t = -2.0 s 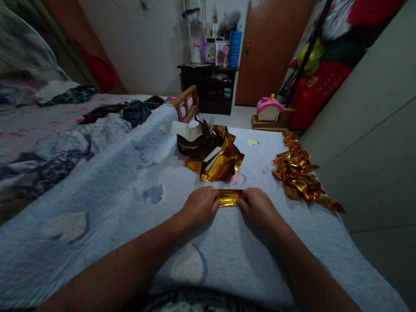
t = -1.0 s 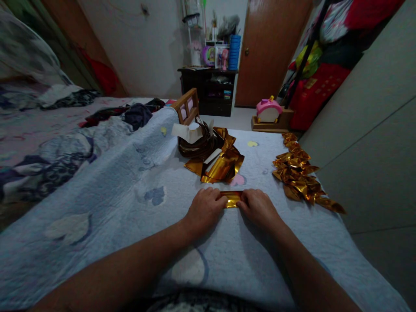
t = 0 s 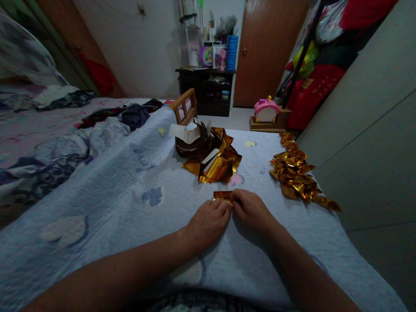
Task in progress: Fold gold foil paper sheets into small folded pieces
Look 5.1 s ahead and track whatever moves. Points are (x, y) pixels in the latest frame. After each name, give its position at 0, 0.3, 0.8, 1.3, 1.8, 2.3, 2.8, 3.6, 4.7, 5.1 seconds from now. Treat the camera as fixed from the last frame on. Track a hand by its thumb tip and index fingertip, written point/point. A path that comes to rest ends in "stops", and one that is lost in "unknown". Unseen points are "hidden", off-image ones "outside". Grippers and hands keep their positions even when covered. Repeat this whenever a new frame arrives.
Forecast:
left hand: (225, 216)/(230, 210) (219, 221)/(225, 213) (213, 219)/(219, 216) (216, 209)/(217, 205) (217, 208)/(215, 206) (219, 204)/(214, 208) (218, 203)/(215, 205) (219, 212)/(218, 213) (215, 216)/(218, 214) (224, 208)/(223, 205)
right hand: (235, 203)/(232, 205) (232, 200)/(230, 203) (223, 202)/(227, 200) (225, 202)/(227, 200) (228, 203)/(228, 201) (228, 201)/(229, 202) (229, 201)/(229, 201) (230, 200)/(229, 201) (244, 202)/(241, 178) (242, 202)/(238, 202)

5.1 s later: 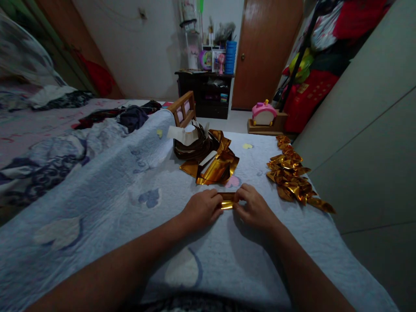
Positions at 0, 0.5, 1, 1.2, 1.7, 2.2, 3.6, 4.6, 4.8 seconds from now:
gold foil paper sheet: (228, 200) (226, 198) (225, 202) (227, 202) (226, 196) (226, 201) (223, 190) (219, 219) (219, 208)
left hand: (221, 209)/(220, 207) (222, 205)/(223, 204) (223, 206)/(221, 208) (221, 203)/(218, 207) (220, 194)/(221, 194) (221, 197)/(224, 194) (224, 198)/(225, 197) (226, 209)/(221, 210) (222, 197)/(217, 196)
right hand: (239, 204)/(235, 203) (230, 202)/(227, 205) (229, 202)/(227, 207) (235, 197)/(234, 203) (237, 194)/(235, 189) (233, 196)/(232, 189) (232, 195)/(232, 190) (223, 213)/(225, 200) (226, 205)/(229, 188)

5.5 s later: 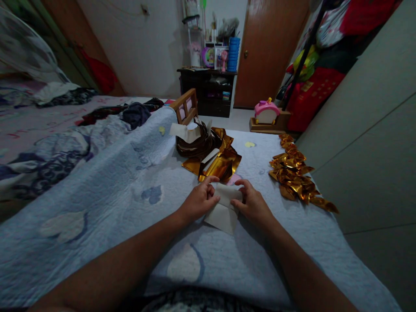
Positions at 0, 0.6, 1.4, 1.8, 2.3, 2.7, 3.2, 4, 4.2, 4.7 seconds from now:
gold foil paper sheet: (224, 206) (222, 202) (220, 204) (220, 205) (221, 204) (221, 199) (222, 196) (225, 191) stops
left hand: (220, 198)/(220, 183) (214, 193)/(216, 188) (215, 196)/(217, 198) (213, 201)/(216, 199) (222, 210)/(220, 210) (213, 201)/(213, 202) (213, 202)/(208, 197) (221, 194)/(221, 186) (223, 193)/(224, 191) (226, 199)/(228, 191)
right hand: (233, 201)/(233, 187) (237, 204)/(230, 198) (232, 214)/(225, 210) (231, 216)/(224, 215) (229, 205)/(226, 214) (230, 203)/(229, 204) (229, 202)/(235, 196) (232, 194)/(230, 195) (231, 195)/(230, 192) (230, 194)/(226, 190)

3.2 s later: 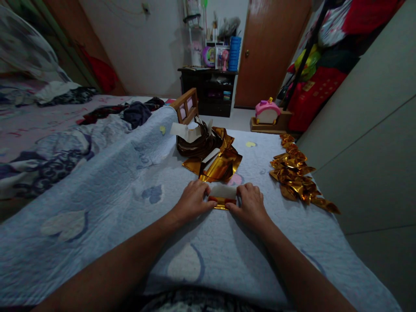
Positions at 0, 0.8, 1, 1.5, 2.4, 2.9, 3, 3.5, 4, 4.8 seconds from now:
gold foil paper sheet: (222, 196) (225, 191) (225, 191) (227, 192) (228, 190) (231, 189) stops
left hand: (214, 202)/(208, 197) (222, 193)/(221, 186) (223, 193)/(225, 191) (226, 199)/(228, 191) (221, 193)/(225, 193) (222, 194)/(221, 193) (222, 194)/(222, 194) (225, 199)/(228, 197) (225, 205)/(232, 207) (223, 199)/(227, 199)
right hand: (229, 202)/(235, 196) (232, 194)/(231, 195) (231, 195)/(230, 192) (230, 194)/(227, 189) (230, 194)/(229, 187) (231, 193)/(228, 186) (231, 193)/(227, 186) (231, 195)/(227, 188) stops

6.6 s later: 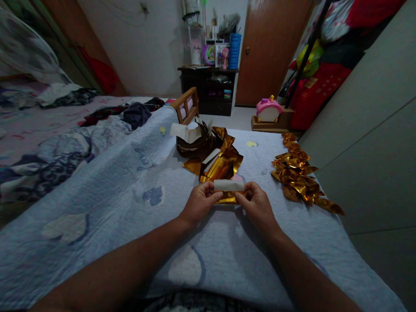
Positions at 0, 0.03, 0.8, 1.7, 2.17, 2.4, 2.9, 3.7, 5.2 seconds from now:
gold foil paper sheet: (228, 192) (228, 191) (226, 199) (224, 200) (226, 201) (228, 200) (226, 203) (225, 200) (218, 207)
left hand: (225, 193)/(221, 191) (225, 194)/(220, 190) (217, 201)/(220, 191) (220, 209)/(218, 207) (218, 209)/(218, 207) (218, 209)/(218, 208) (222, 214)/(223, 205) (223, 204)/(222, 207) (218, 214)/(221, 210)
right hand: (234, 193)/(240, 192) (234, 193)/(240, 190) (238, 198)/(236, 195) (221, 204)/(228, 202) (230, 204)/(231, 200) (240, 202)/(238, 194) (238, 210)/(231, 203) (231, 206)/(226, 205) (223, 209)/(221, 212)

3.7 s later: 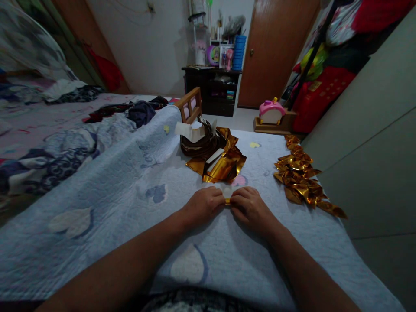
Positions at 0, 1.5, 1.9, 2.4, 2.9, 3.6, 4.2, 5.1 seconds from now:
gold foil paper sheet: (228, 200) (221, 206) (224, 204) (225, 205) (239, 192) (239, 201) stops
left hand: (225, 204)/(225, 207) (221, 214)/(224, 209) (224, 210)/(221, 212) (221, 211)/(220, 211) (226, 211)/(233, 201) (231, 217)/(241, 205) (239, 212)/(237, 210) (239, 205)/(237, 207)
right hand: (234, 206)/(229, 205) (226, 209)/(224, 212) (229, 206)/(230, 207) (229, 213)/(228, 212) (249, 202)/(243, 203) (248, 210)/(241, 212) (247, 208)/(246, 211) (246, 207)/(250, 207)

